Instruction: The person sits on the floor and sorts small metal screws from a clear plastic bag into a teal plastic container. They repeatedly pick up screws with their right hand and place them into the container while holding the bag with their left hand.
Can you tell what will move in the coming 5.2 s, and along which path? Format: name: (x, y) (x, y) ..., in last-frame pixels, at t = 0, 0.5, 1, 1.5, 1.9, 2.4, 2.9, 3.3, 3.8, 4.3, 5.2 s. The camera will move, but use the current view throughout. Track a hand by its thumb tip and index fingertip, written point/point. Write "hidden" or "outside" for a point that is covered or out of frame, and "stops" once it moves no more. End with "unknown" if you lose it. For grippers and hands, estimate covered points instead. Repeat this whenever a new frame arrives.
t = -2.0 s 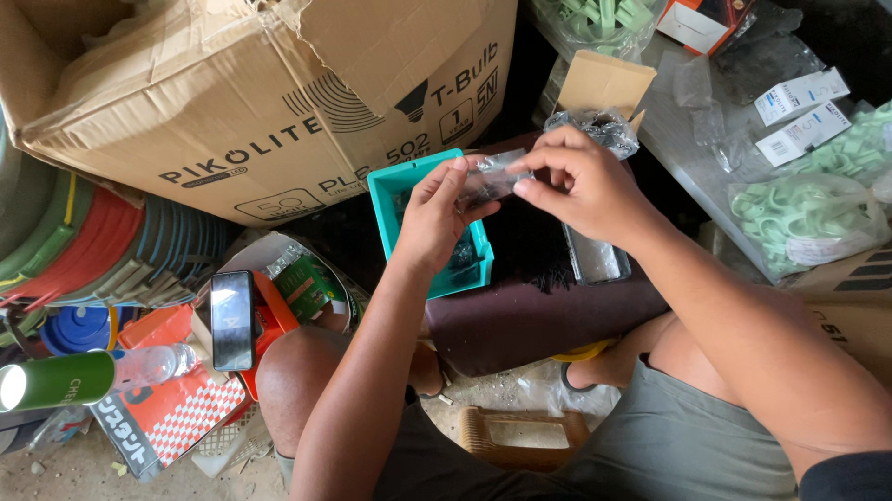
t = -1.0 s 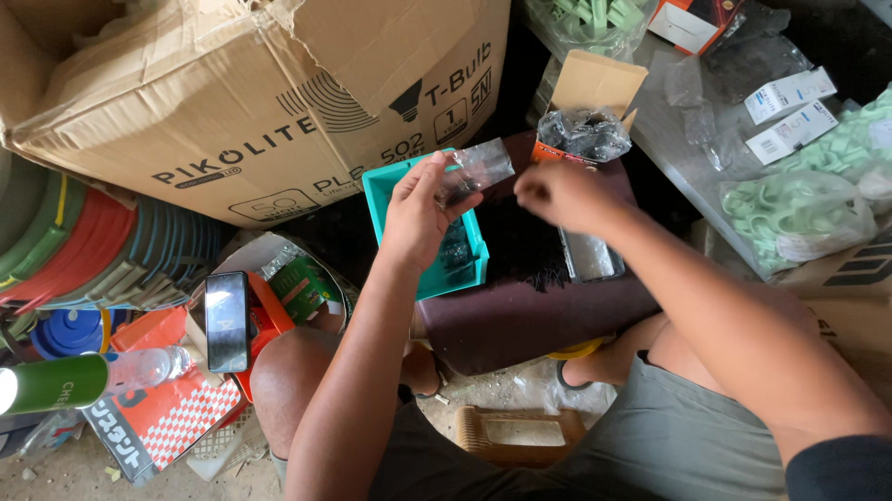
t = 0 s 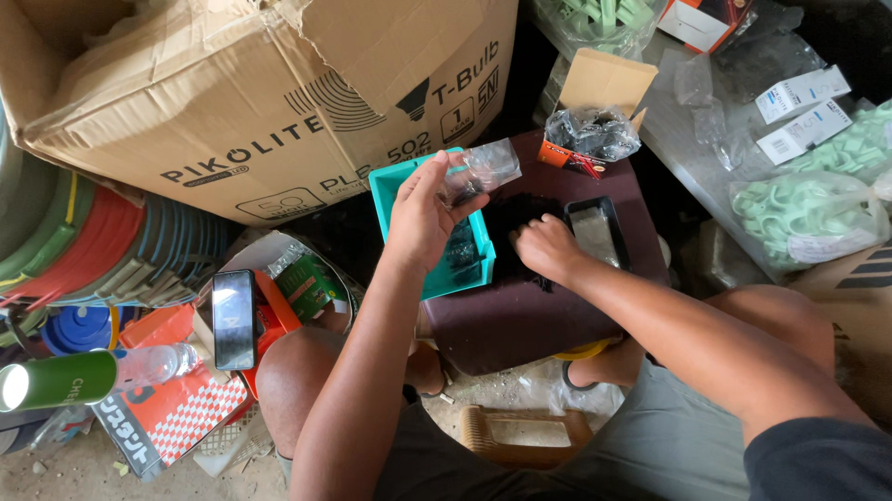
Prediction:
small black screw: hidden hidden (533, 155) (516, 162) hidden hidden hidden hidden hidden hidden hidden
left hand: (440, 153)/(459, 159) (431, 151)/(452, 154) (444, 152)/(463, 157) (451, 152)/(470, 159) (461, 160)/(479, 163) (465, 162)/(486, 161) (461, 158)/(480, 156) (459, 159)/(481, 159) (440, 152)/(462, 157) (435, 151)/(458, 157) (432, 151)/(455, 153)
right hand: (520, 241)/(526, 247) (506, 205)/(499, 191) (546, 141)/(549, 130) (531, 156)/(526, 154) (508, 186)/(497, 163) (499, 202)/(486, 179) (515, 185)/(511, 169) (512, 193)/(509, 183) (540, 149)/(533, 153) (537, 236)/(539, 237) (528, 230)/(540, 236)

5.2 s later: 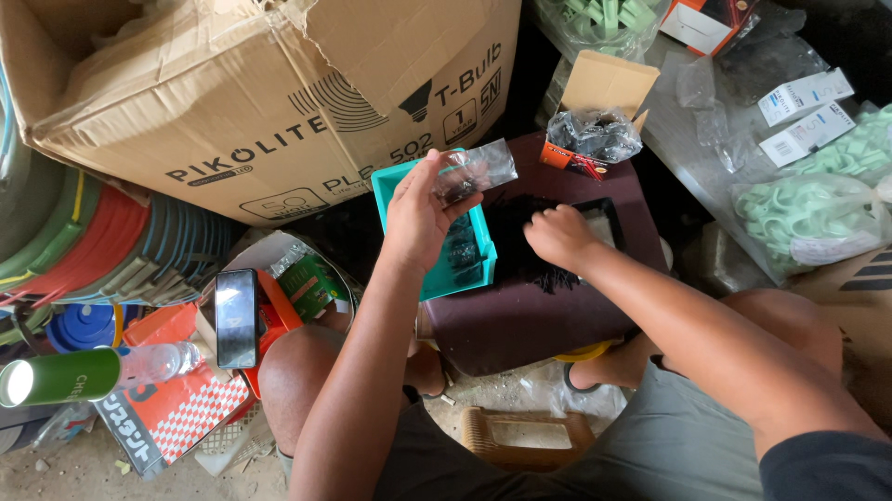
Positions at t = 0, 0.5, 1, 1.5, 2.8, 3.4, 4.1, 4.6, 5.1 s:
small clear plastic bag of screws: (478, 170) (484, 163) (498, 173) (504, 170) (500, 173) (502, 177) (488, 168) stops
left hand: (434, 151)/(457, 153) (439, 144)/(462, 146) (456, 153)/(477, 155) (460, 153)/(481, 154) (463, 155)/(491, 154) (469, 161)/(492, 160) (443, 150)/(469, 152) stops
right hand: (530, 231)/(542, 238) (539, 204)/(533, 191) (557, 156)/(559, 145) (553, 157)/(552, 144) (531, 187)/(523, 169) (524, 191)/(519, 185) (515, 247)/(512, 249) (516, 244)/(505, 237) (517, 237)/(511, 234)

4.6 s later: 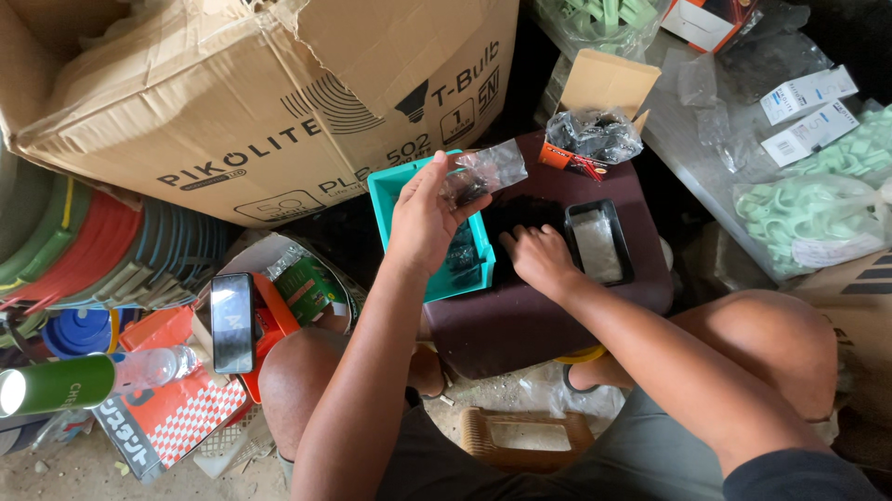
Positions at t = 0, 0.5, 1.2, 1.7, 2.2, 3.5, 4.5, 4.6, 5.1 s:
small clear plastic bag of screws: (486, 171) (487, 171) (485, 170) (485, 168) (486, 168) (506, 178) (504, 179) (504, 181) (489, 170)
left hand: (440, 152)/(467, 153) (440, 152)/(465, 153) (437, 152)/(462, 155) (435, 152)/(460, 152) (441, 154)/(463, 153) (470, 163)/(490, 164) (467, 160)/(492, 161) (469, 161)/(493, 160) (447, 157)/(469, 159)
right hand: (515, 245)/(504, 238) (516, 238)/(510, 234) (526, 238)/(531, 243) (521, 221)/(521, 221) (549, 147)/(556, 137) (540, 172)/(531, 164) (520, 201)/(517, 177) (516, 209)/(511, 186) (539, 175)/(541, 168)

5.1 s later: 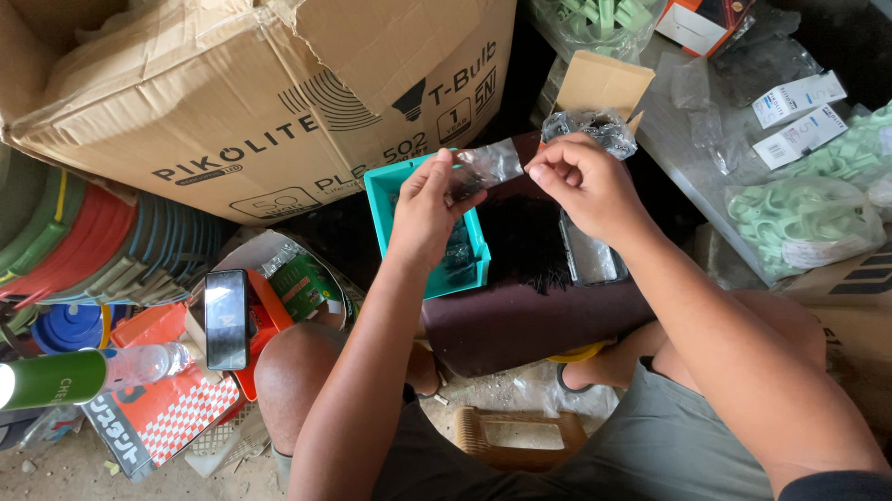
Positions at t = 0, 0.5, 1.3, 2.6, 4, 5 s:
small clear plastic bag of screws: (485, 167) (480, 165) (479, 165) (484, 167) (496, 175) (489, 192)
left hand: (444, 153)/(465, 156) (436, 149)/(459, 152) (434, 148)/(460, 150) (438, 150)/(462, 152) (458, 152)/(485, 156) (446, 155)/(477, 165)
right hand: (534, 173)/(536, 166) (511, 256)/(501, 232) (506, 248)/(509, 254) (552, 148)/(552, 138) (502, 196)/(492, 168) (564, 173)/(542, 166)

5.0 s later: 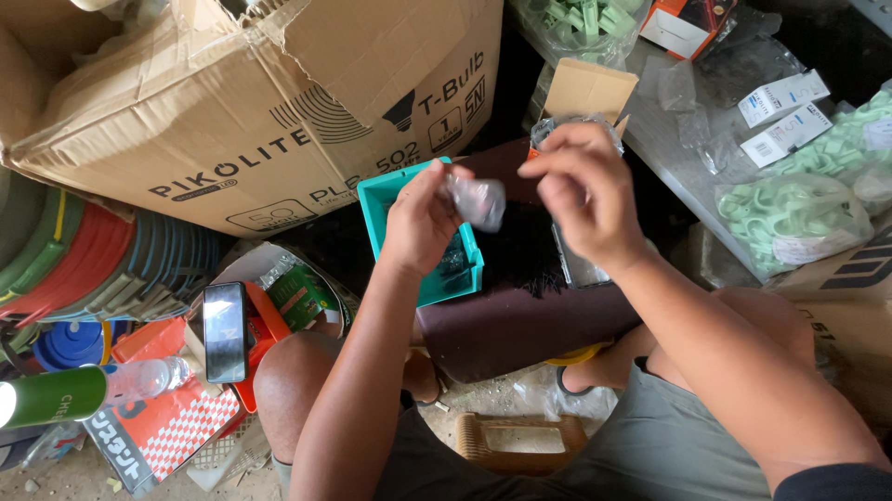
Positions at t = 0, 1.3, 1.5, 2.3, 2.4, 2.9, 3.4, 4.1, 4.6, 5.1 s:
small clear plastic bag of screws: (477, 199) (473, 234) (472, 233) (460, 179) (460, 177) (467, 177) (477, 179) (482, 185) (482, 186) (470, 170)
left hand: (434, 164)/(465, 173) (452, 181)/(482, 199) (450, 180)/(480, 198) (420, 157)/(439, 172) (418, 158)/(437, 171) (422, 160)/(440, 174) (435, 164)/(453, 177) (447, 169)/(468, 176) (450, 168)/(474, 170) (426, 161)/(452, 161)
right hand: (545, 179)/(525, 172) (497, 253)/(500, 252) (504, 253)/(505, 252) (507, 186)/(503, 180) (509, 174)/(501, 166) (531, 159)/(523, 148) (522, 172)/(520, 162) (511, 185)/(497, 173) (502, 196)/(495, 181) (509, 198)/(507, 191)

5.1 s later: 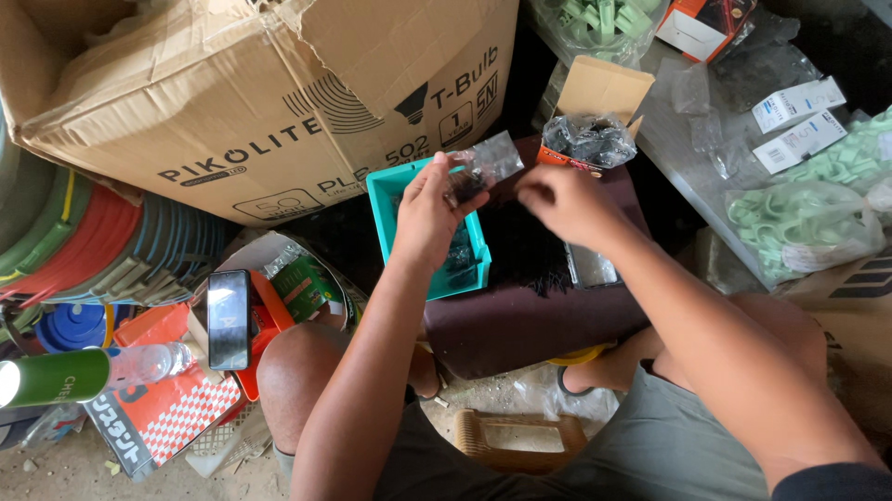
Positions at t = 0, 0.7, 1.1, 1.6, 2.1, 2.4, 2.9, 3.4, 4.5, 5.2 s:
left hand: (440, 154)/(466, 155) (435, 152)/(462, 156) (436, 152)/(461, 157) (445, 155)/(468, 162) (454, 158)/(477, 164) (458, 162)/(481, 163) (458, 160)/(482, 158) (456, 162)/(480, 161) (433, 150)/(457, 157) (430, 150)/(454, 155)
right hand: (522, 195)/(519, 187) (519, 252)/(514, 254) (521, 184)/(518, 175) (541, 143)/(546, 131) (527, 165)/(511, 153) (508, 185)/(493, 161) (516, 189)/(514, 176) (511, 192)/(512, 181) (498, 282)/(503, 273) (518, 216)/(518, 213)

